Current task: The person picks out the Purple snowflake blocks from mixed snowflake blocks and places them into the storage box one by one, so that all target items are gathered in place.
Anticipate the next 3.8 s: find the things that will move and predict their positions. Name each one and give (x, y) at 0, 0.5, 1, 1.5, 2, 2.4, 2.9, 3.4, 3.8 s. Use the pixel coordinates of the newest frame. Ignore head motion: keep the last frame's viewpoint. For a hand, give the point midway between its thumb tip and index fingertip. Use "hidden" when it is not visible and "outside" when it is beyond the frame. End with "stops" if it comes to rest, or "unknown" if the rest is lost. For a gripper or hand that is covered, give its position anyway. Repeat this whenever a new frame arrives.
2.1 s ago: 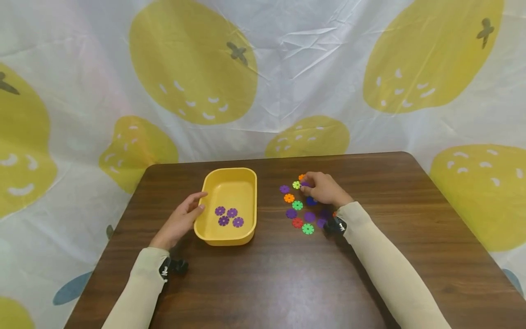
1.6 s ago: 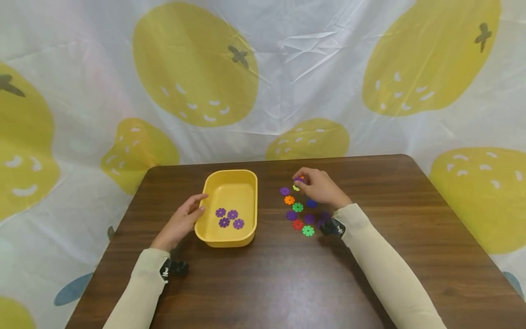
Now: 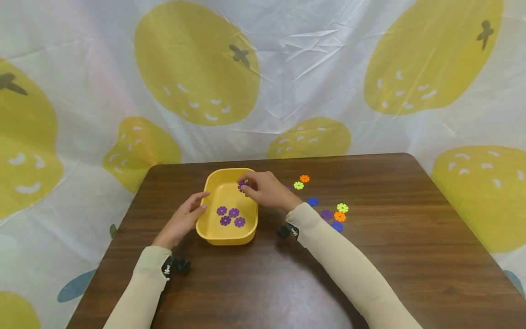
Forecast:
purple snowflake block: (242, 185) (233, 193) (231, 207) stops
right hand: (244, 185) (235, 193) (235, 193) (239, 191) (251, 189) (273, 188) (303, 189) (325, 196) (326, 202)

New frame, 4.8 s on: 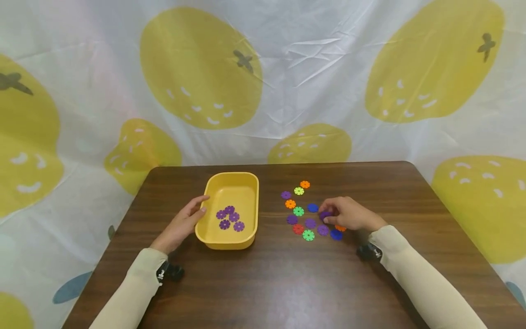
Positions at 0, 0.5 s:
purple snowflake block: (325, 215) (317, 206)
right hand: (322, 215) (314, 207)

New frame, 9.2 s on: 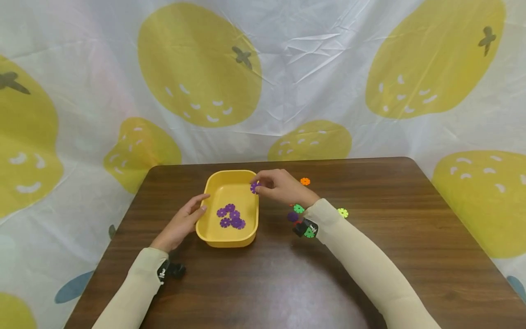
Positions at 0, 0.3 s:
purple snowflake block: (255, 187) (244, 189)
right hand: (256, 186) (245, 187)

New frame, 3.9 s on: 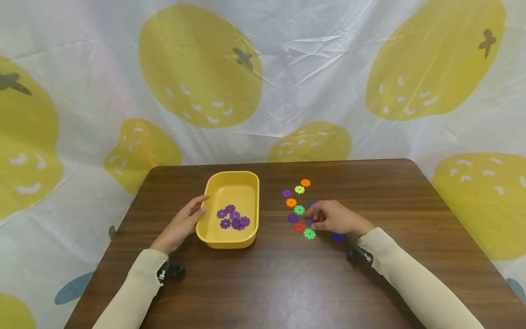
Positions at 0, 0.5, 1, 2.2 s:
purple snowflake block: (311, 221) (313, 220) (315, 218) (291, 200)
right hand: (308, 219) (311, 219) (310, 220) (286, 202)

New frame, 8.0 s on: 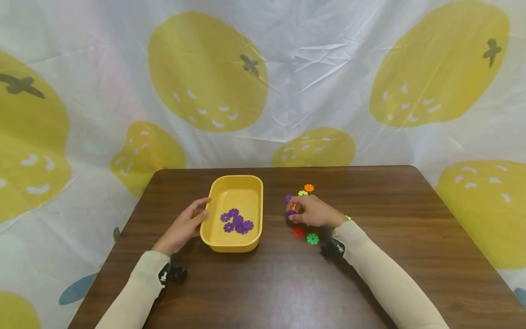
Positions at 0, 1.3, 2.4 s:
purple snowflake block: (291, 215) (278, 196) (254, 193)
right hand: (290, 213) (277, 195) (255, 191)

